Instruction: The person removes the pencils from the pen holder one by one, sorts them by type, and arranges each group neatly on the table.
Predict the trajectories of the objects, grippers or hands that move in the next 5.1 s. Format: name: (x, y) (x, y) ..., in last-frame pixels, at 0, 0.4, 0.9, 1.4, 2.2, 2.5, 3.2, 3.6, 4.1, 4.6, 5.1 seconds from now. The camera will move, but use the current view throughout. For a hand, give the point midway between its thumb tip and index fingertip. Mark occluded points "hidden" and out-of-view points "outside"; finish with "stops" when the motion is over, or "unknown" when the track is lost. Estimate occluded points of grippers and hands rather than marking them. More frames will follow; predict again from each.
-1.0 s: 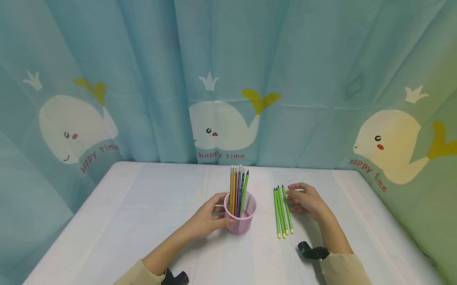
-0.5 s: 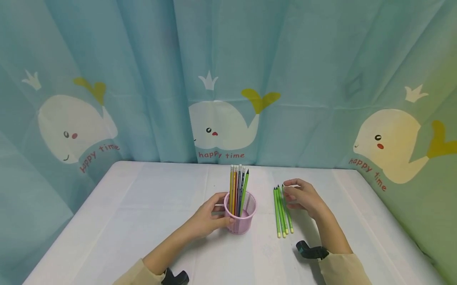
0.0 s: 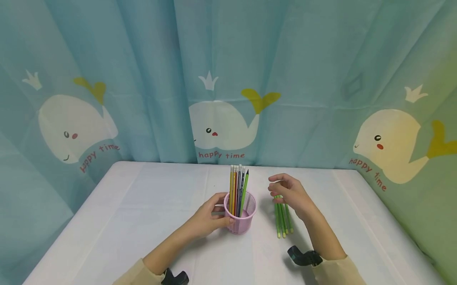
green pencil: (244, 195) (244, 195) (243, 196) (244, 196) (253, 192) (256, 190) (268, 183) (277, 178) (284, 174) (288, 176) (291, 179)
right hand: (270, 183) (253, 184) (247, 189) (244, 192) (255, 185) (258, 183) (271, 176) (281, 170) (287, 167) (292, 165) (296, 166)

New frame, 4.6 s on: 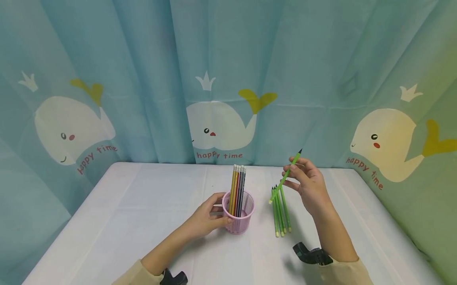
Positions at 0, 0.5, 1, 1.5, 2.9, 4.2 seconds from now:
green pencil: (286, 176) (289, 178) (293, 187) (293, 200) (291, 205) (291, 205)
left hand: (231, 208) (231, 207) (231, 208) (231, 208) (231, 208) (225, 192)
right hand: (289, 164) (293, 166) (293, 173) (291, 183) (284, 185) (244, 208)

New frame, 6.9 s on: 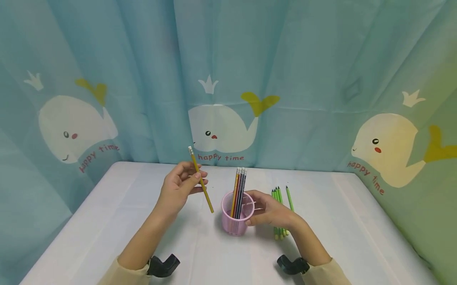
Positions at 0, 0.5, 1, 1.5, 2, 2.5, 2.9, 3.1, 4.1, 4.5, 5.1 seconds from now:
yellow pencil: (201, 180) (199, 190) (200, 198) (201, 205) (199, 209) (217, 215) stops
yellow pencil: (235, 194) (235, 194) (235, 194) (235, 194) (235, 194) (235, 194) (235, 194) (235, 194) (234, 194) (229, 192) (217, 183)
left hand: (200, 172) (200, 179) (201, 187) (203, 194) (201, 197) (201, 199) (204, 193) (208, 191) (237, 195) (231, 191) (216, 182)

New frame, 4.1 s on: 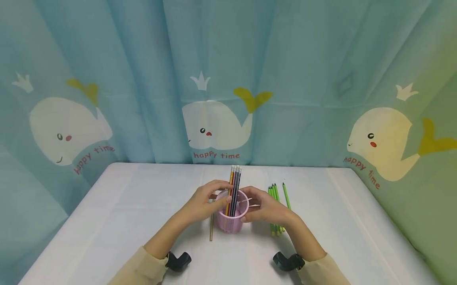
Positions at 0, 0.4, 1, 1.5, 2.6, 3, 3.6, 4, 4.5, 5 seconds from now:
yellow pencil: (229, 192) (224, 191) (211, 182) (201, 178) (196, 189) (199, 198) (202, 208) (202, 212) (201, 214) (209, 215)
left hand: (232, 194) (226, 190) (210, 181) (197, 173) (195, 175) (200, 184) (203, 193) (204, 197) stops

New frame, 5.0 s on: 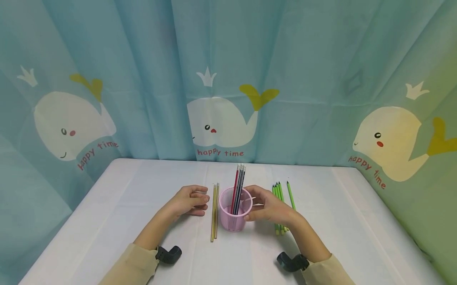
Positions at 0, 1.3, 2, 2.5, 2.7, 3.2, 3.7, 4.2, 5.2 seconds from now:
red striped pencil: (234, 191) (234, 191) (229, 188) (224, 184) (222, 183) (217, 178) (210, 174) (203, 170) (203, 182)
left hand: (207, 196) (235, 178) (232, 179) (225, 173) (223, 172) (215, 165) (206, 160) (198, 156) (202, 164)

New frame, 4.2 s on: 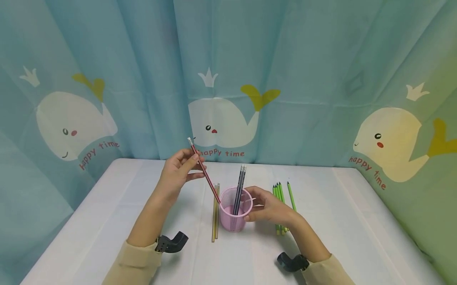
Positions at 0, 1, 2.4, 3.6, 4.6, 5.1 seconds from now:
red striped pencil: (204, 170) (204, 182) (204, 201) (211, 213) stops
left hand: (199, 156) (204, 165) (205, 183) (207, 190) (233, 182) (236, 187)

